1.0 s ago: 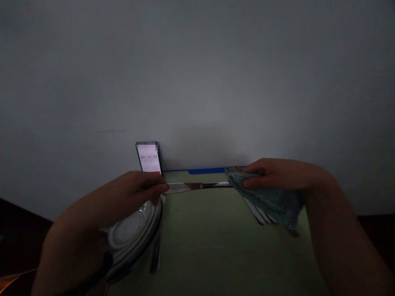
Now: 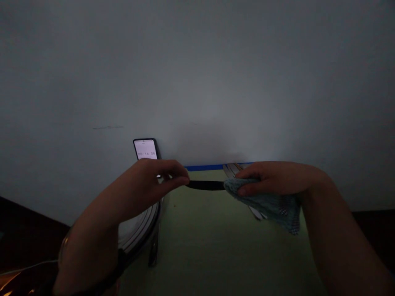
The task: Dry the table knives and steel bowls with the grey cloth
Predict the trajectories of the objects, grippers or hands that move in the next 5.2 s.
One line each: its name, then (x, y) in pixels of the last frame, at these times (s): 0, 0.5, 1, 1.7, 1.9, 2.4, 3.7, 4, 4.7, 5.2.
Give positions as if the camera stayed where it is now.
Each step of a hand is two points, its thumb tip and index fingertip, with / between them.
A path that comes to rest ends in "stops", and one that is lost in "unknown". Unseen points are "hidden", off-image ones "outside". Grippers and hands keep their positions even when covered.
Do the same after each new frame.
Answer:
steel table knife: (219, 186) (220, 195) (220, 190) (221, 183) (220, 184) (216, 191) (215, 189) (217, 185) (215, 192) (213, 191)
grey cloth: (270, 203) (274, 210) (267, 214) (278, 200) (278, 202) (268, 210) (272, 209) (275, 204) (282, 209) (263, 210)
left hand: (189, 182)/(188, 184) (215, 189)/(209, 198) (218, 193)/(212, 203) (187, 182)/(182, 197) (189, 185)/(189, 190) (216, 193)/(209, 204) (209, 191)/(203, 209) (206, 192)/(201, 206) (200, 197)/(193, 209) (209, 196)/(204, 205)
right hand: (239, 194)/(236, 196) (234, 199)/(237, 205) (221, 200)/(226, 204) (239, 188)/(235, 192) (245, 188)/(237, 188) (228, 191)/(232, 194) (231, 194)/(231, 197) (241, 189)/(236, 193) (245, 194)/(239, 193) (223, 190)/(225, 189)

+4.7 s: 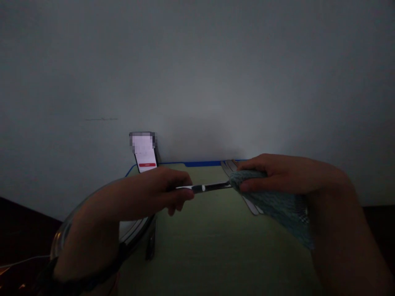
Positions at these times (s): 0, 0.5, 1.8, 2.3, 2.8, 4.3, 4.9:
steel table knife: (211, 187) (210, 187) (203, 182) (207, 176) (208, 178) (214, 180) (212, 179)
grey cloth: (278, 205) (259, 206) (243, 199) (244, 182) (253, 191) (258, 200) (250, 197)
left hand: (197, 192)/(188, 204) (205, 192)/(201, 200) (198, 186)/(194, 196) (191, 184)/(187, 193) (193, 183)/(188, 193) (199, 179)/(201, 188) (179, 174)/(175, 185)
right hand: (241, 190)/(236, 189) (220, 185)/(222, 185) (214, 186)/(222, 189) (235, 176)/(222, 169) (228, 179)/(224, 182) (224, 187)/(235, 194) (224, 183)/(230, 191)

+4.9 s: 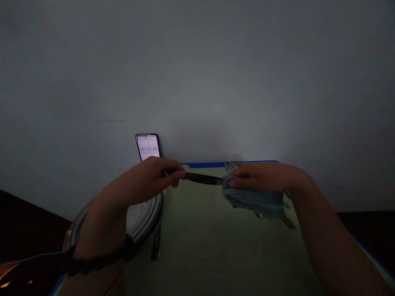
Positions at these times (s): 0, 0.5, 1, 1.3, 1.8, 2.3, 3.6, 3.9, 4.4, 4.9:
steel table knife: (217, 181) (192, 160) (182, 170) (185, 170) (163, 163) (168, 162) (209, 169) (213, 172) (215, 187) (209, 199)
grey cloth: (254, 200) (237, 199) (245, 201) (235, 203) (230, 194) (229, 194) (235, 228) (234, 229) (242, 202) (219, 189)
left hand: (186, 176)/(181, 186) (147, 134)/(154, 134) (137, 150)/(137, 165) (145, 147)/(144, 166) (109, 139)/(108, 161) (109, 136)/(116, 163) (186, 144)/(204, 144) (226, 185)/(230, 186) (215, 193)/(218, 198) (208, 207)/(206, 204)
right hand: (229, 185)/(234, 193) (210, 176)/(214, 185) (218, 181)/(222, 190) (208, 183)/(215, 190) (208, 177)/(214, 185) (208, 178)/(216, 182) (228, 201)/(229, 212) (226, 201)/(226, 211) (242, 181)/(233, 187) (226, 174)/(214, 180)

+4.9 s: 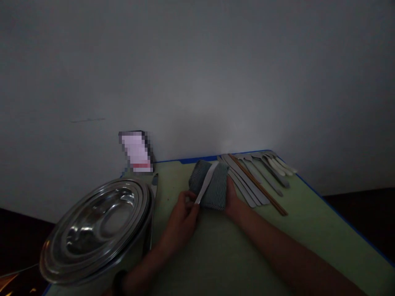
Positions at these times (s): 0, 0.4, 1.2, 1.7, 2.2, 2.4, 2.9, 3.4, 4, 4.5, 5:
steel table knife: (200, 196) (197, 203) (201, 210) (202, 205) (200, 208) (197, 206) (195, 214) (203, 192) (194, 206) (195, 206) (197, 208)
grey cloth: (210, 184) (200, 184) (200, 181) (200, 179) (201, 182) (201, 180) (198, 187) (202, 184) (202, 179) (195, 194) hidden
left hand: (200, 204)/(197, 201) (203, 209)/(196, 214) (204, 216)/(200, 215) (207, 213)/(203, 214) (204, 211)/(199, 212) (198, 206)/(193, 209) (195, 209)/(193, 212) (197, 207)/(194, 209) (193, 219)/(186, 228) (195, 224)/(195, 213) (196, 228)/(188, 240)
right hand: (217, 169)/(205, 175) (204, 174)/(200, 175) unknown

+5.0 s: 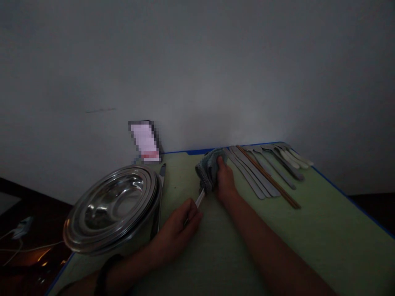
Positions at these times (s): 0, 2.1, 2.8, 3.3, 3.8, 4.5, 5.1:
steel table knife: (202, 195) (198, 169) (211, 198) (206, 174) (216, 201) (204, 170) (215, 199)
grey cloth: hidden (196, 180) (215, 172) (198, 181) (224, 172) (198, 180) (223, 170)
left hand: (201, 214)/(193, 224) (197, 208)/(203, 211) (204, 227)/(211, 237) (200, 213)/(204, 222) (202, 250)/(211, 265) (196, 211)/(202, 195) (196, 248)/(211, 256)

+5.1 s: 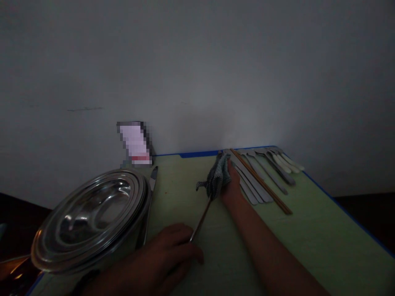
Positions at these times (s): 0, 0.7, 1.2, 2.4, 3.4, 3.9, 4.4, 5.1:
steel table knife: (207, 206) (195, 179) (196, 176) (196, 180) (196, 180) (196, 180) (196, 181) (201, 209)
grey cloth: (217, 175) (190, 188) (190, 187) (189, 186) (188, 187) (189, 187) (189, 186) (207, 180)
left hand: (185, 262)/(201, 270) (185, 218)/(188, 213) (188, 223)/(191, 224) (190, 225)/(202, 213) (189, 228)/(196, 204) (190, 228)/(197, 204) (190, 228)/(196, 204) (192, 245)/(207, 238)
right hand: (228, 154)/(223, 165) (197, 169)/(191, 176) (197, 168)/(189, 175) (198, 167)/(191, 171) (198, 167)/(192, 172) (197, 167)/(192, 172) (196, 168)/(192, 172) (215, 160)/(209, 168)

